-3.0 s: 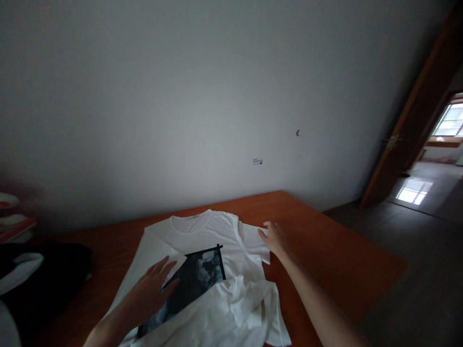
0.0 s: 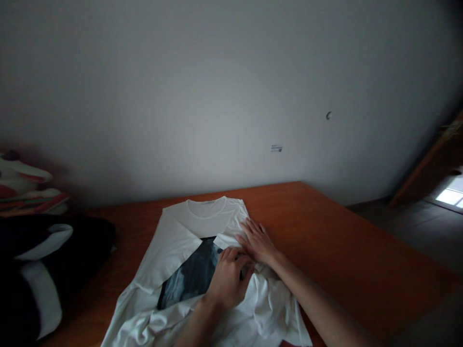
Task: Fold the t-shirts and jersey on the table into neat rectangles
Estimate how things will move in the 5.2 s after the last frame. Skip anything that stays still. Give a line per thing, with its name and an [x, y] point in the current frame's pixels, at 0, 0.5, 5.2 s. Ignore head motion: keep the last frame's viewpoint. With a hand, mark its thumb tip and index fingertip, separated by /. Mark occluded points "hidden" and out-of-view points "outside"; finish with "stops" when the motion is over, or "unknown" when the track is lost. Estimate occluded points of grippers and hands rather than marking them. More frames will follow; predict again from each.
left hand: [253, 267]/[259, 265] [195, 250]/[195, 245] [136, 231]/[140, 230]
right hand: [237, 236]/[239, 224] [232, 244]/[226, 236] [259, 215]/[257, 216]

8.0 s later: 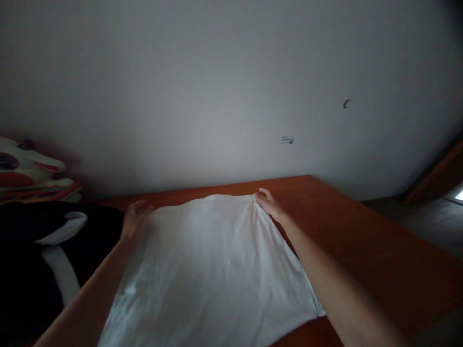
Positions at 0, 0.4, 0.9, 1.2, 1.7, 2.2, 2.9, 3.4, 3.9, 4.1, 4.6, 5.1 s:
left hand: [156, 206]/[152, 203] [192, 239]/[184, 226] [182, 254]/[181, 238] [201, 231]/[194, 220] [190, 231]/[183, 219] [164, 218]/[167, 217] [169, 230]/[169, 222] [176, 231]/[173, 221] [210, 244]/[206, 226] [210, 244]/[205, 226] [209, 243]/[204, 225] [209, 243]/[212, 232]
right hand: [254, 193]/[254, 191] [240, 223]/[240, 213] [246, 231]/[247, 221] [218, 228]/[219, 219] [227, 224]/[230, 213] [243, 217]/[242, 211] [248, 215]/[252, 205] [247, 215]/[250, 204] [218, 237]/[220, 222] [216, 239]/[220, 221] [216, 240]/[221, 221] [219, 238]/[218, 234]

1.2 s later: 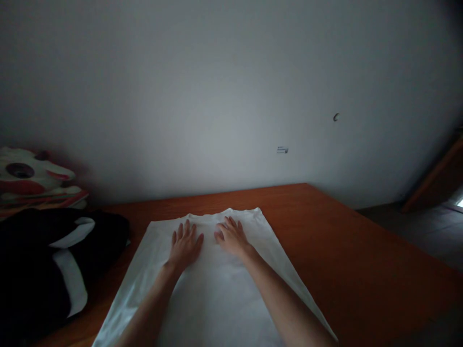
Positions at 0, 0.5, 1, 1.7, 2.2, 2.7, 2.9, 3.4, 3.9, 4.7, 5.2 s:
left hand: [200, 237]/[193, 227] [190, 238]/[183, 226] [165, 224]/[168, 223] [169, 236]/[170, 228] [176, 237]/[173, 228] [208, 250]/[205, 233] [208, 250]/[204, 232] [208, 249]/[203, 232] [207, 249]/[210, 238] [208, 246]/[203, 234] [204, 247]/[197, 231]
right hand: [216, 234]/[217, 226] [225, 230]/[228, 219] [240, 224]/[239, 218] [245, 221]/[249, 212] [244, 222]/[248, 211] [216, 243]/[218, 228] [215, 244]/[218, 228] [214, 245]/[219, 227] [217, 244]/[216, 240] [216, 244]/[218, 228] [215, 243]/[222, 224]

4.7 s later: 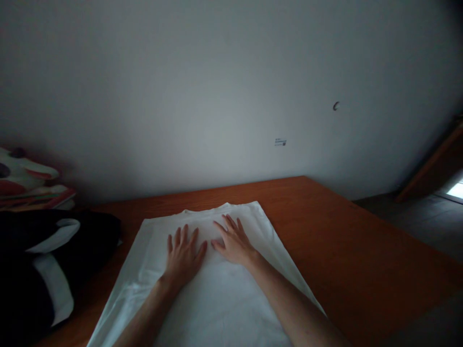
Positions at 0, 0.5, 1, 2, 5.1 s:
white t-shirt with dark print: [208, 272] [215, 274] [223, 288] [241, 268] [297, 238]
right hand: [212, 241]/[214, 224] [212, 240]/[219, 220] [226, 249]/[226, 228] [224, 264]/[215, 235] [252, 222]/[253, 219]

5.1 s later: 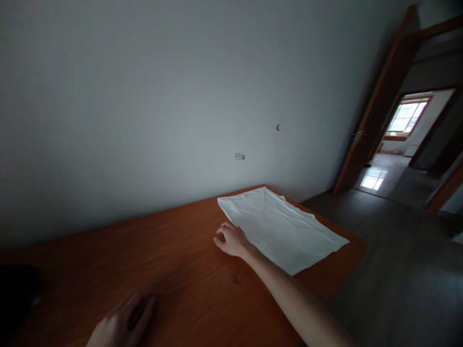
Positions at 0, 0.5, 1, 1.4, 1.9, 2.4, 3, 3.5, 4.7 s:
black jersey with white trim: outside outside outside outside outside [164, 268] [149, 263] [164, 264] [146, 285]
left hand: [151, 304]/[154, 301] [135, 303]/[142, 300] [37, 307]/[40, 286] outside unknown
right hand: [215, 239]/[216, 235] [181, 272]/[180, 276] [177, 279]/[180, 277] [176, 281]/[178, 283] [176, 280]/[178, 280] [180, 266]/[190, 241] [205, 238]/[207, 230] [162, 299]/[173, 269] [186, 260]/[182, 256]

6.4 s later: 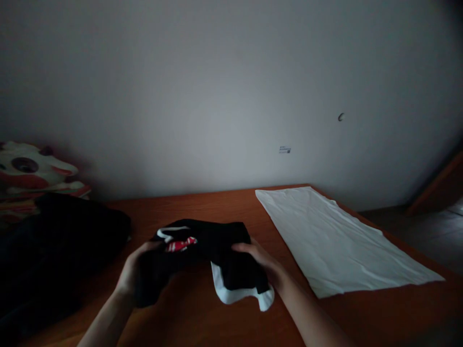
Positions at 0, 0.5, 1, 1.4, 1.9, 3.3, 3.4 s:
black jersey with white trim: [206, 246] [197, 233] [211, 247] [211, 251] [209, 253] [210, 249] [213, 250]
left hand: [164, 239]/[167, 240] [184, 244]/[175, 234] [145, 229]/[147, 231] [185, 245]/[180, 229] [190, 258]/[195, 252] [189, 249]/[178, 222] [196, 266]/[191, 227]
right hand: [231, 243]/[225, 242] [232, 236]/[235, 222] [259, 215]/[262, 210] [231, 243]/[235, 233] [222, 251]/[224, 254] [197, 311]/[187, 287] [200, 323]/[186, 304]

